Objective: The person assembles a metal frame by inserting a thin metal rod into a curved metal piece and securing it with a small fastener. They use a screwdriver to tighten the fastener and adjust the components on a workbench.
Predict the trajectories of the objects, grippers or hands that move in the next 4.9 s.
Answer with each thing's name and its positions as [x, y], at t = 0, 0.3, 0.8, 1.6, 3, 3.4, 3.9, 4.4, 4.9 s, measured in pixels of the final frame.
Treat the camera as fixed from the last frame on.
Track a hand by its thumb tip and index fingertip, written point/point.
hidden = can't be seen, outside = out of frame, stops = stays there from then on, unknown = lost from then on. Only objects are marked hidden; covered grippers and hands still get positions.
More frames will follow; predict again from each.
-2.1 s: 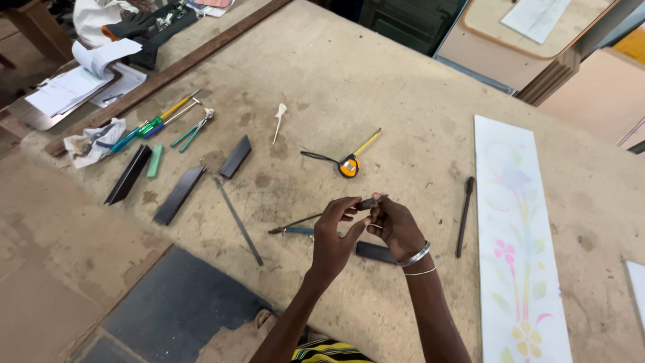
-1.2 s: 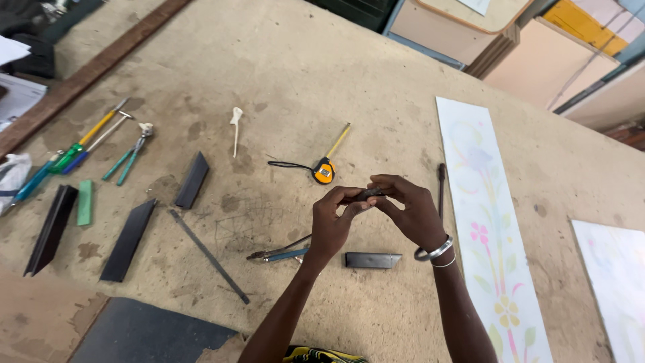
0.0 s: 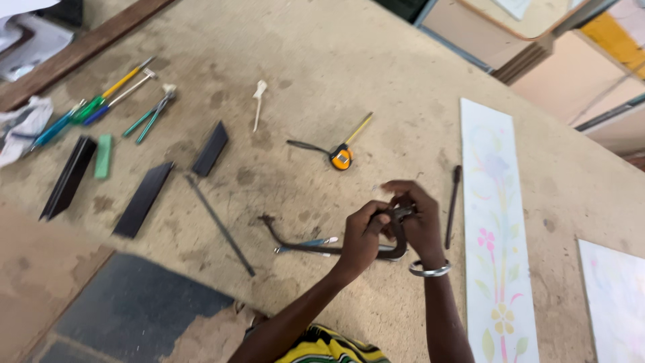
left hand: [387, 214]/[394, 215] [387, 216]/[394, 214] [387, 217]/[393, 214] [387, 221]/[393, 217] [389, 223]/[397, 220] [392, 224]/[399, 222] stops
right hand: [394, 206]/[388, 190] [417, 202]/[401, 198] [408, 215]/[401, 198] [429, 203]/[412, 211] [449, 205]/[422, 215] [446, 211]/[413, 212] [463, 217]/[433, 209] [453, 217]/[464, 201] [459, 218]/[440, 196]

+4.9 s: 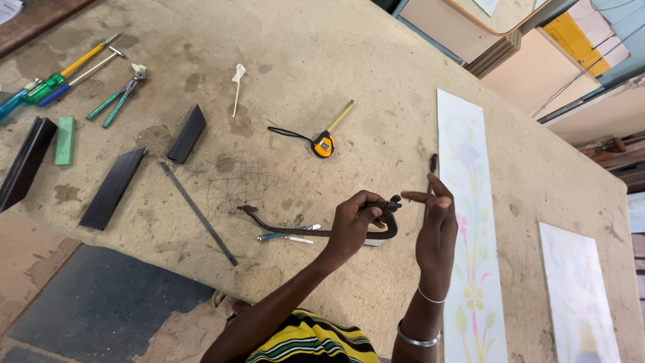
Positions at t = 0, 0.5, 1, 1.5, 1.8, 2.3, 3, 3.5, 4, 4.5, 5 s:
dark metal hacksaw frame: [319, 233] [319, 232] [318, 233] [315, 229] [315, 231] [309, 230] [298, 233] stops
left hand: [379, 209]/[385, 205] [379, 207]/[385, 204] [380, 208]/[384, 205] [376, 205]/[380, 201] [366, 202]/[372, 198] [370, 211]/[374, 200] [358, 227]/[365, 207] [359, 235]/[369, 229] [360, 242]/[368, 238] [359, 252]/[360, 231] [358, 251]/[356, 232]
right hand: [448, 199]/[426, 178] [450, 219]/[413, 190] [429, 199]/[407, 199] [398, 211]/[398, 190] [383, 216]/[379, 208] [379, 216]/[377, 214] [369, 230]/[370, 221] [376, 243]/[380, 232] [374, 252]/[377, 238] stops

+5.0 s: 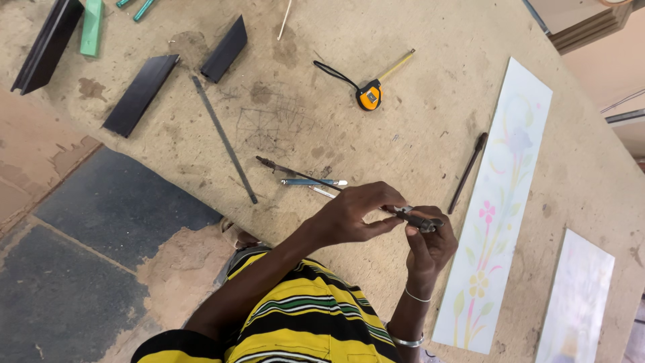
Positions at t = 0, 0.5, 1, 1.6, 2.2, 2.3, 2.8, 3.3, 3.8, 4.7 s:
dark metal hacksaw frame: [335, 188] [341, 189] [327, 183] [329, 180] [330, 179] [329, 180] [331, 180] [352, 192] [341, 189] [345, 191]
left hand: [399, 224]/[405, 206] [403, 225]/[395, 204] [395, 216]/[401, 197] [397, 222]/[395, 194] [391, 225]/[400, 207] [390, 224]/[395, 205] [393, 225]/[396, 207] [284, 150]/[280, 148] [271, 181]/[262, 158] [248, 165]/[247, 156]
right hand: [409, 226]/[417, 213] [412, 229]/[420, 217] [407, 234]/[416, 220] [399, 240]/[408, 228] [398, 240]/[406, 228] [396, 239]/[404, 228] [395, 242]/[404, 231] [406, 236]/[413, 225] [404, 229]/[413, 219] [425, 217]/[425, 207]

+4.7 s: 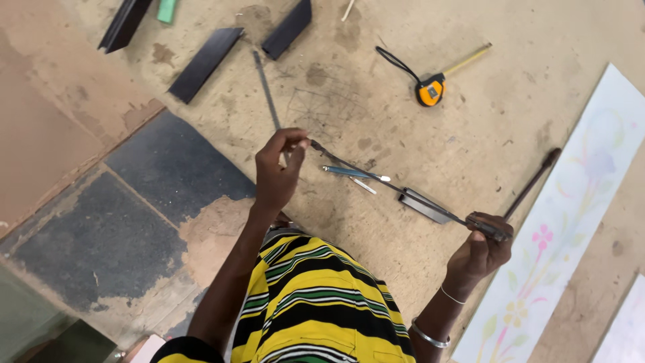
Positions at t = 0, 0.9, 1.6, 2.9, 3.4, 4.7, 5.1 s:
thin grey hacksaw blade: [272, 108] [269, 107] [229, 103] hidden hidden hidden hidden
left hand: [299, 146]/[300, 136] [279, 170]/[264, 153] [203, 105]/[184, 95] [366, 155]/[383, 164] [370, 161]/[387, 168] [370, 182]/[393, 177] [377, 183]/[396, 179]
right hand: [478, 232]/[480, 222] [476, 229]/[477, 221] [474, 228]/[477, 220] [452, 229]/[459, 217] stops

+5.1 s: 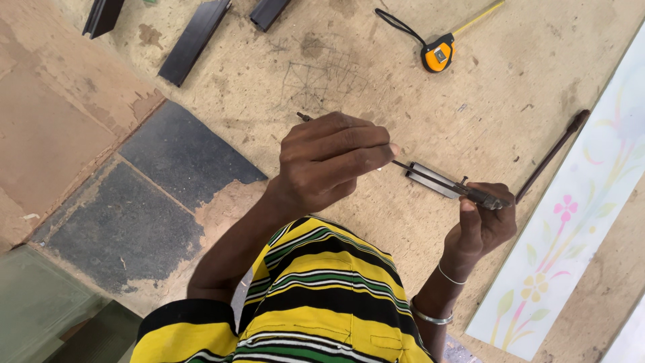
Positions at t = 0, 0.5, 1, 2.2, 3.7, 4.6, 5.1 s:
dark metal hacksaw frame: [405, 167] [405, 167] [404, 166] [377, 158] [376, 159] stops
left hand: [370, 153]/[389, 148] [371, 147]/[390, 145] [370, 141]/[387, 144] [447, 204]/[452, 196] [427, 204]/[439, 203] [422, 211]/[439, 202] [433, 227]/[444, 202]
right hand: [467, 201]/[473, 189] [465, 200]/[472, 189] [467, 200]/[473, 189] [465, 209]/[471, 199] [452, 224]/[454, 209] [449, 228]/[451, 213] [470, 230]/[469, 213]

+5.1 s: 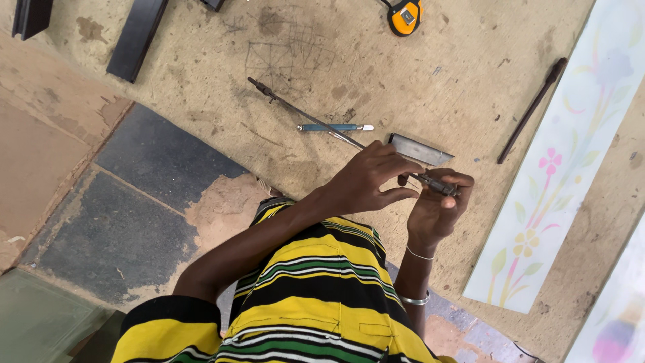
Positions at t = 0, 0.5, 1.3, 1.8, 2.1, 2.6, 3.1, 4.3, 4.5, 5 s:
dark metal hacksaw frame: [345, 137] [343, 134] [334, 134] [327, 136] [325, 133] [318, 140] stops
left hand: [412, 198]/[420, 172] [419, 181]/[416, 167] [407, 176]/[402, 163] [403, 171]/[399, 159] [401, 169]/[398, 158] [396, 166]/[393, 158] [396, 165]/[394, 154] [392, 161]/[393, 150] [391, 157]/[392, 148] [392, 164]/[392, 153]
right hand: [449, 197]/[448, 181] [457, 192]/[451, 183] [452, 180]/[443, 168] [431, 193]/[442, 166] [423, 199]/[438, 171] [404, 179]/[404, 189] [423, 189]/[460, 155] [419, 188]/[421, 165] [391, 199]/[389, 186] [436, 183]/[440, 167]

